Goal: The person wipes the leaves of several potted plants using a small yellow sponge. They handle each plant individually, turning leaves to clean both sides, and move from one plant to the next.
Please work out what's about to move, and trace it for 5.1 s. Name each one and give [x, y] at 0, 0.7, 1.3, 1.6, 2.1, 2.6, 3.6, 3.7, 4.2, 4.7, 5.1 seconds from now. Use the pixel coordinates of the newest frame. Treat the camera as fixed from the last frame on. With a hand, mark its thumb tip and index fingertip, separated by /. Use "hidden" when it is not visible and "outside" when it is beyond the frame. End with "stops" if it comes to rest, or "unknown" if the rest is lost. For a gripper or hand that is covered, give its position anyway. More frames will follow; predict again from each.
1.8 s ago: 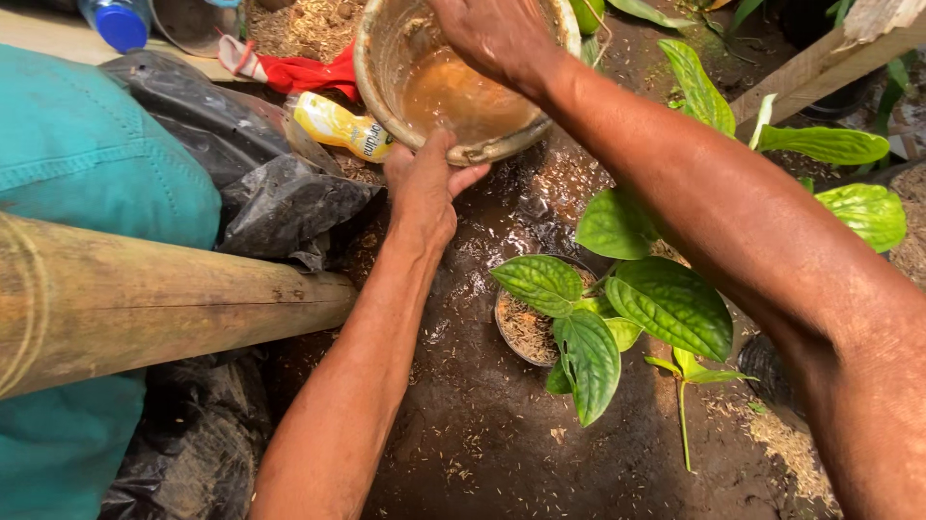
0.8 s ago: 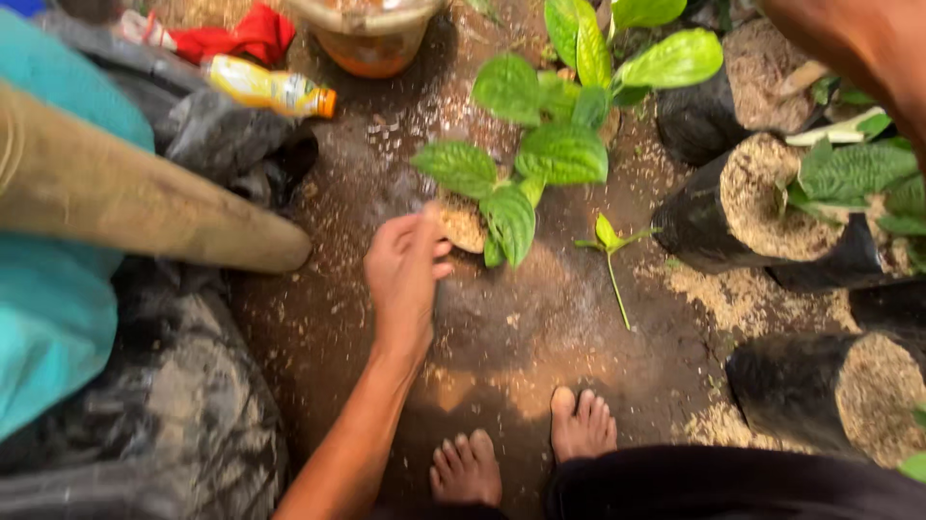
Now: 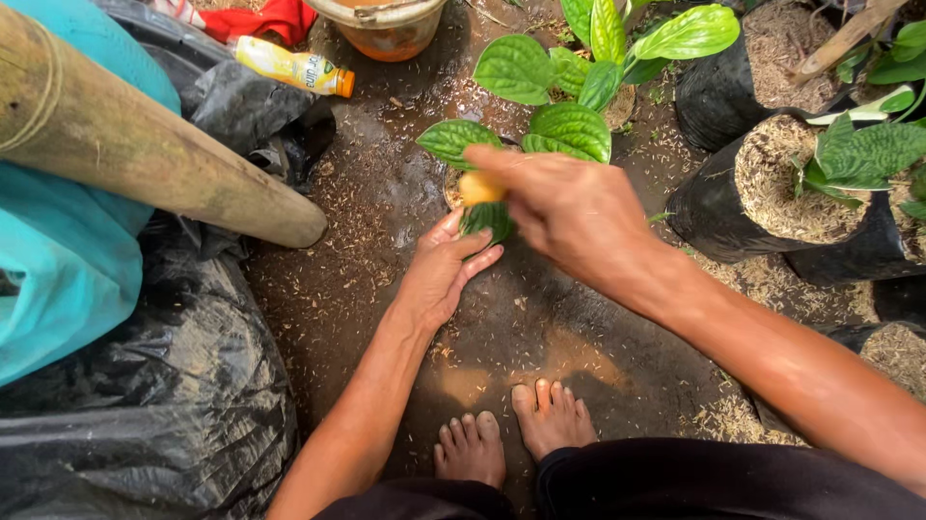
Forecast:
small yellow sponge: [480, 188] [475, 313] [513, 297] [496, 209] [503, 281] [495, 125] [490, 147] [564, 138] [552, 201] [462, 185] [448, 258]
small potted plant with dark textured leaves: [485, 170] [493, 191] [493, 191] [489, 180] [490, 175] [484, 184] [482, 184] [482, 184] [490, 172] [483, 161] [488, 169]
left hand: [488, 234]/[490, 204] [398, 193]/[505, 205] [418, 210]/[505, 204] [420, 204]/[504, 192] [404, 198]/[505, 183] [442, 114]/[453, 102] [349, 177]/[401, 150] [393, 187]/[431, 195] [490, 230]/[484, 228] [473, 234]/[468, 188] [388, 213]/[484, 194]
right hand: [526, 198]/[482, 157] [512, 327]/[494, 297] [540, 305]/[518, 283] [527, 226]/[505, 198] [530, 287]/[506, 264] [506, 142]/[511, 120] [512, 150]/[499, 118] [584, 143]/[574, 105] [559, 212]/[552, 173] [495, 197]/[470, 165] [471, 276]/[449, 249]

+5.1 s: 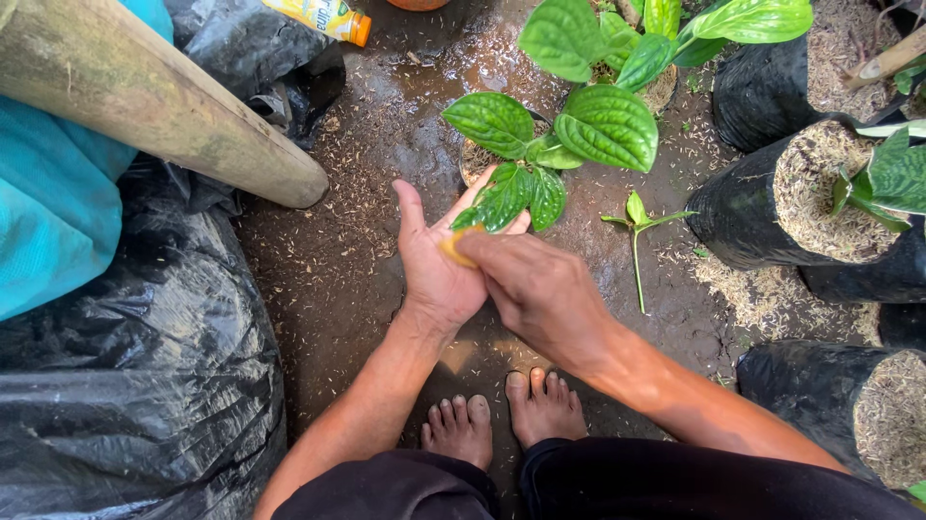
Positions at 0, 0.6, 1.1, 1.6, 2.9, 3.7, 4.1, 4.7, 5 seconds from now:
small yellow sponge: [460, 247] [461, 215] [477, 195] [614, 257] [556, 230] [588, 265] [605, 260] [580, 336] [625, 303]
small potted plant with dark textured leaves: [514, 152] [520, 153] [517, 149] [514, 159] [514, 159] [510, 154] [494, 183] [506, 199] [506, 199]
left hand: [396, 189]/[501, 179] [391, 179]/[506, 174] [395, 183]/[508, 179] [519, 229]/[507, 206] [443, 179]/[541, 180] [491, 204]/[472, 195] [467, 200]/[476, 176] [457, 252]/[488, 268] [493, 243]/[543, 239]
right hand: [483, 269]/[463, 238] [489, 248]/[469, 216] [487, 235]/[472, 197] [631, 267]/[611, 243] [577, 244]/[564, 214] [599, 267]/[584, 250] [611, 264]/[600, 247] [594, 336]/[566, 318] [647, 314]/[627, 277]

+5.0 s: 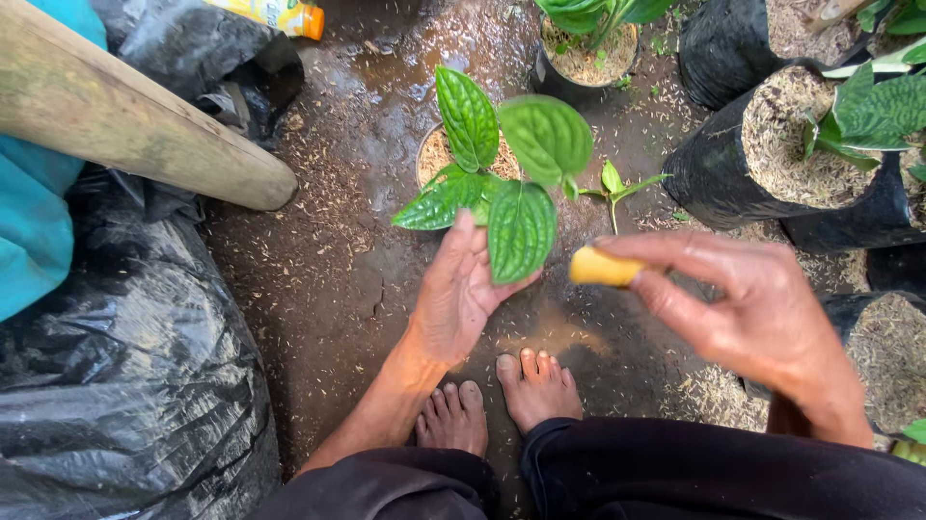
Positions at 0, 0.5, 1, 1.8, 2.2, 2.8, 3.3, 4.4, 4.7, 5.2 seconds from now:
small yellow sponge: [603, 267] [548, 353] [546, 190] [496, 228] [471, 248] [495, 253] [614, 246] [502, 278] [531, 260] [514, 217]
left hand: [466, 220]/[519, 212] [492, 231]/[497, 214] [466, 228]/[475, 216] [469, 231]/[481, 213] [495, 245]/[488, 210] [449, 250]/[482, 214] [461, 230]/[520, 213] [410, 225]/[529, 197] [410, 227]/[521, 192] [394, 226]/[515, 192]
right hand: [627, 276]/[603, 241] [567, 349]/[511, 316] [558, 205]/[551, 166] [533, 248]/[543, 236] [506, 250]/[484, 223] [557, 287]/[496, 262] [648, 269]/[619, 239] [543, 315]/[505, 287] [564, 281]/[545, 255] [544, 257]/[518, 222]

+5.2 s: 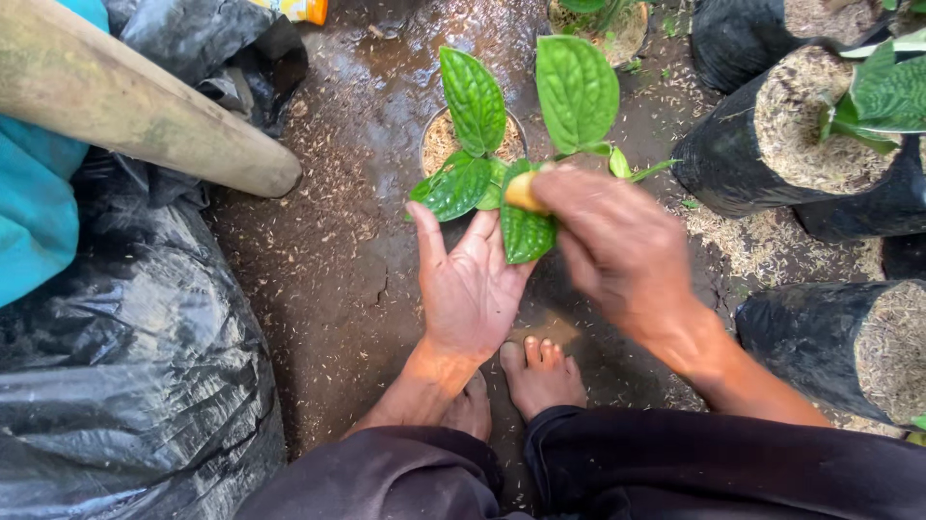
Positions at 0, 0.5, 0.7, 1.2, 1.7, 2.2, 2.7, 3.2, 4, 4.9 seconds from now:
small yellow sponge: [525, 192] [598, 197] [628, 199] [702, 204] [519, 188] [540, 224] [548, 211] [542, 192] [571, 259] [619, 217]
left hand: [403, 202]/[526, 171] [393, 206]/[510, 190] [399, 205]/[509, 189] [423, 205]/[526, 183] [497, 211]/[536, 190] [506, 229]/[519, 207] [508, 234]/[520, 200] [507, 233]/[518, 203] [416, 204]/[528, 180] [466, 231]/[452, 222]
right hand: [555, 233]/[529, 197] [494, 321]/[489, 293] [491, 354]/[515, 341] [728, 210]/[731, 180] [548, 223]/[531, 181] [569, 243]/[559, 210] [583, 238]/[569, 204] [569, 220]/[565, 183] [611, 270]/[589, 245] [628, 209]/[617, 194]

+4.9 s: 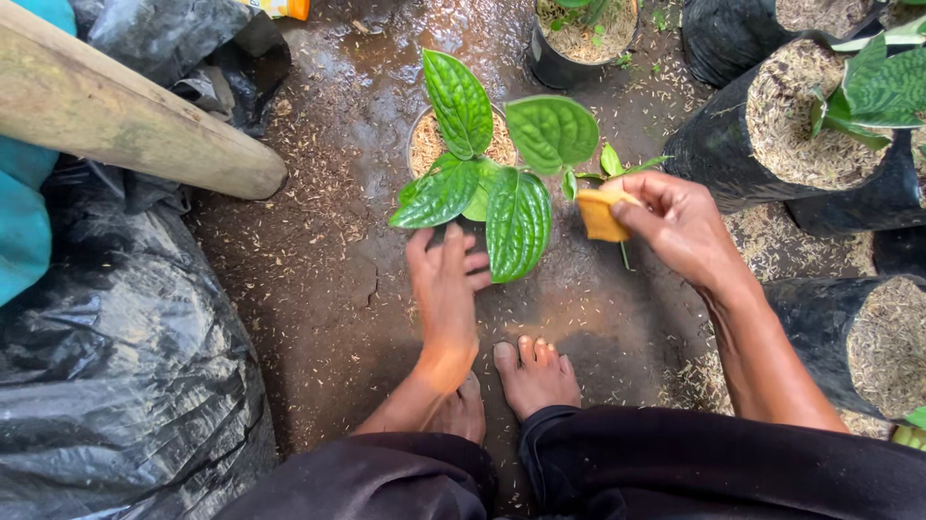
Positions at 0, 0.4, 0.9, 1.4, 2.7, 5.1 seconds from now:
small yellow sponge: [605, 214] [591, 208] [585, 217] [575, 203] [446, 133] hidden
small potted plant with dark textured leaves: [466, 162] [468, 149] [471, 136] [467, 134] [452, 120] [446, 119]
left hand: [452, 234]/[438, 225] [458, 195]/[457, 176] [445, 128]/[453, 124] [402, 149]/[403, 135] [475, 206]/[466, 170] [413, 202]/[435, 204]
right hand: [614, 205]/[603, 191] [602, 202]/[593, 187] [595, 209]/[587, 195] [586, 193]/[578, 177] [490, 153]/[463, 112] unknown

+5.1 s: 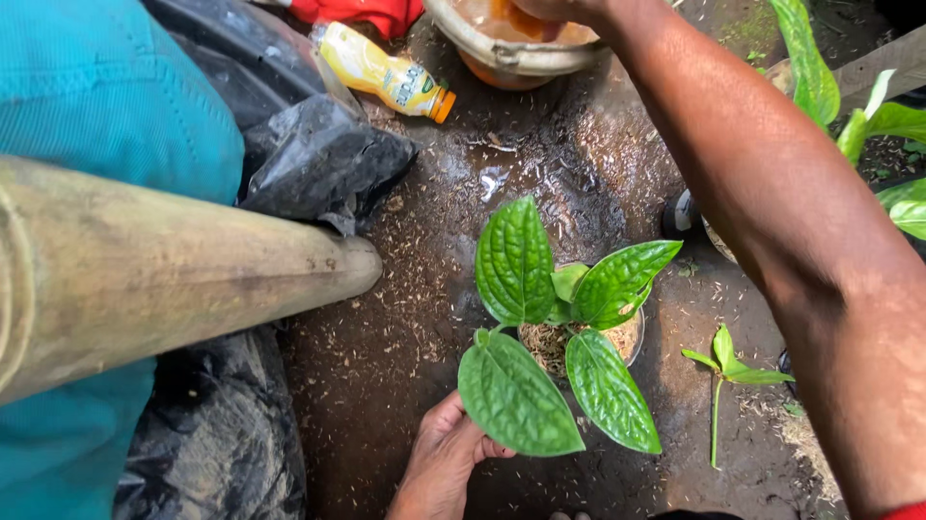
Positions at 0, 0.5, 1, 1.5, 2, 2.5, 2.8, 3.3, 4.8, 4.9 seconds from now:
small yellow sponge: hidden hidden [621, 232] [585, 458] [637, 432] outside [582, 431] outside [576, 478] [588, 500]
small potted plant with dark textured leaves: [572, 321] [572, 321] [572, 321] [562, 392] [570, 411] [570, 411] [561, 397] [563, 386] [567, 411] [568, 412]
left hand: [490, 399]/[510, 393] [488, 413]/[511, 404] [530, 431]/[565, 396] [492, 415]/[568, 394] [485, 402]/[580, 382] [487, 406]/[579, 384] [491, 411]/[583, 385] [467, 406]/[573, 393] [496, 439]/[587, 428] [491, 443]/[569, 423]

